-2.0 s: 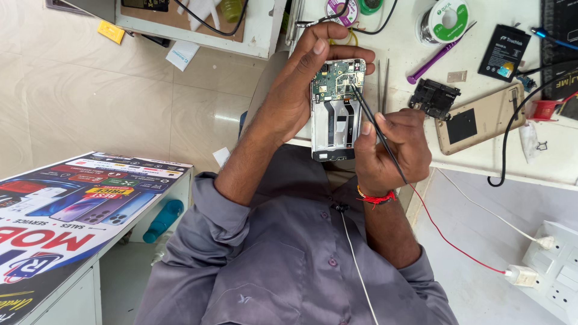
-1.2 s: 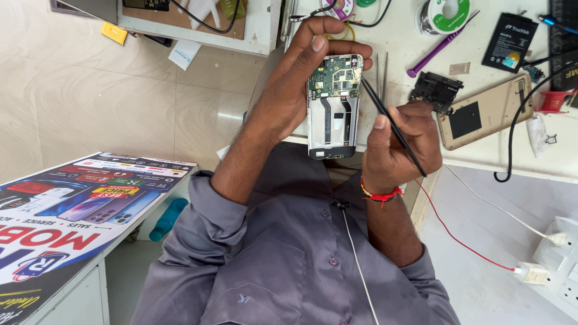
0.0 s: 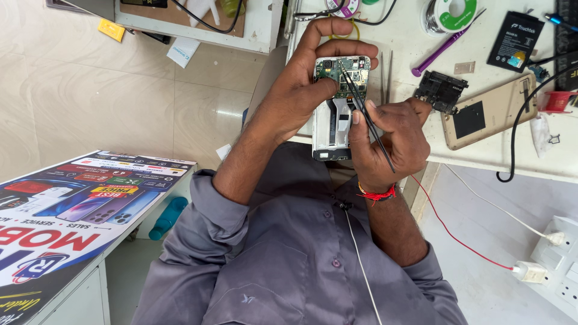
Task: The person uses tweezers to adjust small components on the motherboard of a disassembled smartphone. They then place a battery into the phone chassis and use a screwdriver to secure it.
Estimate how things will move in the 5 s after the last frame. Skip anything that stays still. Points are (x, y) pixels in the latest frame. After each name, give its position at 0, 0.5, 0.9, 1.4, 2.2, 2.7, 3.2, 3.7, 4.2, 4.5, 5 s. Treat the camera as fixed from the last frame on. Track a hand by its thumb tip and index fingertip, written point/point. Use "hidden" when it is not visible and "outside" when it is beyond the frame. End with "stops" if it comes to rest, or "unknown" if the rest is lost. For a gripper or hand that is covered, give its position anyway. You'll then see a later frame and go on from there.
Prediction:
black tweezers: (368, 122) (370, 121) (370, 123) (371, 123) (440, 99) (425, 103) (424, 93) (378, 123) (370, 125) (370, 124) (358, 123)
right hand: (358, 108)/(369, 109) (357, 108)/(370, 110) (356, 108)/(368, 109) (359, 109)/(370, 110) (444, 103)/(430, 106) (416, 91)/(422, 100) (410, 84)/(416, 87) (367, 110)/(382, 114) (358, 111)/(373, 114) (359, 110)/(373, 115) (349, 111)/(362, 119)

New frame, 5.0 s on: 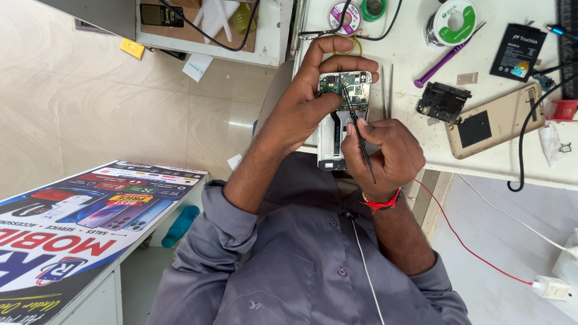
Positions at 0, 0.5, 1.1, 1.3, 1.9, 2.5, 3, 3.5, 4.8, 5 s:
black tweezers: (359, 135) (362, 138) (360, 137) (361, 137) (359, 137) (359, 138) (376, 145) (430, 151) (444, 191) (427, 197)
right hand: (350, 123)/(363, 131) (353, 123)/(368, 131) (351, 124)/(365, 131) (351, 125)/(368, 131) (349, 124)/(365, 133) (350, 123)/(363, 136) (368, 132)/(384, 135) (421, 155)/(411, 146) (435, 205)/(453, 176) (411, 193)/(432, 169)

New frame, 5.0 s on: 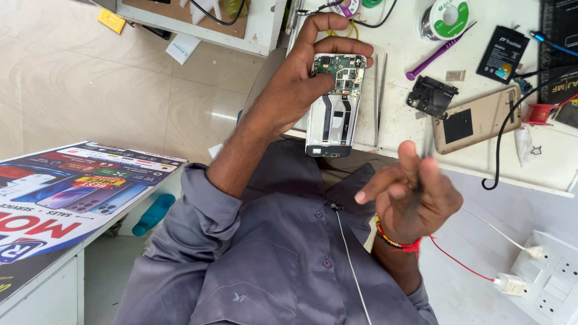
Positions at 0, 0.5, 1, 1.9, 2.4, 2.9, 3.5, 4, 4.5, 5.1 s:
black tweezers: (419, 188) (399, 168) (387, 163) (383, 157) (385, 162) (384, 178) (368, 138) (364, 139) (391, 142) (407, 104)
left hand: (329, 85)/(345, 22) (329, 85)/(346, 23) (327, 84)/(346, 20) (329, 86)/(349, 23) (328, 87)/(346, 24) (329, 84)/(346, 24) (337, 83)/(347, 31) (337, 84)/(350, 26) (337, 85)/(349, 26) (342, 85)/(352, 26)
right hand: (403, 184)/(427, 158) (393, 175)/(402, 152) (379, 165)/(386, 148) (364, 161)/(363, 148) (369, 165)/(383, 133) (375, 185)/(372, 142) (352, 124)/(362, 120) (347, 127)/(357, 119) (378, 128)/(381, 121) (373, 99)/(388, 91)

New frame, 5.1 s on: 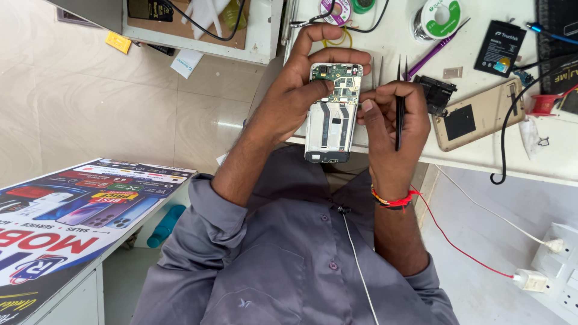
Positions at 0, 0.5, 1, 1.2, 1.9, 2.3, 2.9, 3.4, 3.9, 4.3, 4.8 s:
black tweezers: (400, 104) (396, 103) (395, 101) (409, 118) (394, 146) (383, 153) (382, 153) (383, 153) (382, 154) (388, 157) (383, 151)
left hand: (335, 89)/(341, 32) (335, 89)/(341, 34) (333, 88)/(340, 30) (332, 88)/(339, 29) (330, 87)/(337, 29) (329, 89)/(337, 28) (330, 88)/(337, 27) (336, 90)/(338, 32) (357, 100)/(337, 25) (353, 95)/(336, 28) (354, 93)/(335, 29)
right hand: (366, 101)/(380, 92) (357, 98)/(374, 93) (370, 95)/(378, 83) (412, 126)/(419, 75) (375, 130)/(383, 118) (367, 132)/(376, 123) (366, 130)/(375, 125) (365, 132)/(375, 125) (366, 132)/(374, 128) (372, 135)/(379, 129) (367, 133)/(375, 125)

